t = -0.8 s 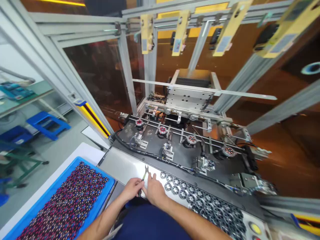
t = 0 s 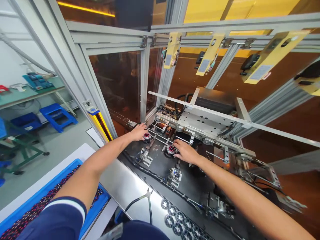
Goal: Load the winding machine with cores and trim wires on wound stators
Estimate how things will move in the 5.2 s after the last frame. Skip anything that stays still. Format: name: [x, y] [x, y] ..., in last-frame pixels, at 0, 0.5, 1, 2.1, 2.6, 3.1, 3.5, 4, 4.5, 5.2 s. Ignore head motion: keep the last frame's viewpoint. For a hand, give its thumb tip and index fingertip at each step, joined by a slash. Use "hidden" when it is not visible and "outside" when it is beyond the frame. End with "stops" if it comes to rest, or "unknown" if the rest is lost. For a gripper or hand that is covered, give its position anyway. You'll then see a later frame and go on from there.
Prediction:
red wound stator: [146, 136] [146, 137] hidden [120, 181] hidden hidden hidden hidden [119, 178] [119, 178]
red wound stator: [171, 149] [171, 150] [172, 148] [126, 184] stops
copper wound stator: [203, 167] [203, 167] [203, 167] [203, 167] [203, 167] [202, 166] [208, 169] [160, 174] [114, 186] [114, 190]
copper wound stator: [251, 194] [251, 194] [251, 194] [251, 194] [250, 193] [245, 193] [246, 193] [259, 194] [125, 197] [123, 192]
right hand: [173, 152]/[172, 146] [171, 152]/[169, 151] [171, 151]/[171, 150] [162, 195]/[160, 190] [251, 193]/[251, 188] [244, 193]/[243, 188] [244, 192]/[243, 186] [254, 191]/[255, 193] [122, 200]/[122, 198] [165, 230]/[162, 223]

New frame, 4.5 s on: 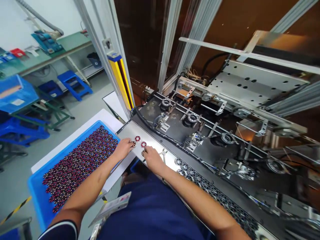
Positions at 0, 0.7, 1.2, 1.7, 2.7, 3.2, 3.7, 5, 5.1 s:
bare stator core: [181, 174] [179, 175] [171, 168] [167, 160] [167, 99] [166, 102] stops
bare stator core: [178, 161] [178, 161] [178, 161] [178, 161] [178, 161] [178, 161] [178, 161] [186, 176] [184, 174]
left hand: [136, 146]/[135, 143] [146, 156]/[147, 151] [168, 164]/[172, 168] [166, 160]/[167, 152] [140, 137]/[137, 132] [142, 139]/[140, 135] [144, 140]/[141, 136] [193, 184]/[189, 174] [191, 181]/[187, 170]
right hand: [141, 154]/[141, 152] [178, 178]/[176, 174] [170, 171]/[168, 162] [170, 163]/[168, 158] [167, 97]/[168, 103] [163, 102]/[163, 99] [164, 101]/[165, 99] [195, 181]/[192, 173] [195, 180]/[195, 172]

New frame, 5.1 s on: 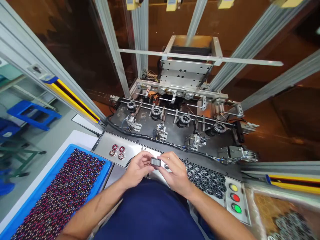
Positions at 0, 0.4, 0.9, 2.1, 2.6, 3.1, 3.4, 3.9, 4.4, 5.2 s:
bare stator core: [155, 162] [150, 164] [156, 109] stops
bare stator core: hidden hidden [168, 165] [168, 165] [168, 165] [163, 164] [164, 168] [161, 163] [188, 123] [185, 119]
left hand: [155, 166]/[153, 158] [148, 167]/[150, 158] [144, 150]/[144, 145] [157, 167]/[161, 162] [161, 171]/[166, 164] [163, 165]/[161, 164] [164, 169]/[160, 164] [158, 163]/[159, 157] [164, 173]/[168, 169] [170, 174]/[169, 172]
right hand: [158, 163]/[155, 157] [152, 161]/[151, 168] [156, 108]/[157, 113] [156, 112]/[154, 108] [160, 110]/[155, 108] [170, 168]/[165, 158] [165, 170]/[161, 163] [164, 165]/[158, 162] [187, 128]/[184, 135] [183, 119]/[182, 118]

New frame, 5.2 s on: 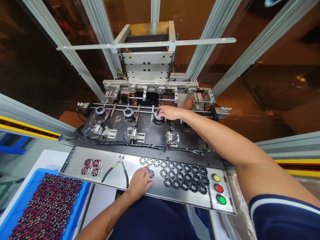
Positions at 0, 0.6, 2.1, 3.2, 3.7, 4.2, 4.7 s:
bare stator core: [150, 174] [134, 174] [94, 193] [193, 118] stops
left hand: [152, 179]/[150, 176] [134, 175]/[136, 172] [96, 194]/[116, 168] [116, 177]/[115, 173] [117, 177]/[115, 172] stops
right hand: [156, 116]/[156, 115] [164, 116]/[157, 115] [94, 201]/[88, 219] [192, 118]/[191, 115] [199, 122]/[192, 117] [190, 123]/[178, 112] [168, 118]/[155, 117]

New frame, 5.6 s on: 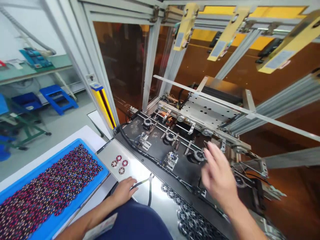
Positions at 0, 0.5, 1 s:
left hand: [136, 185]/[137, 183] [142, 181]/[139, 182] [143, 181]/[139, 180]
right hand: [203, 165]/[202, 149] outside outside

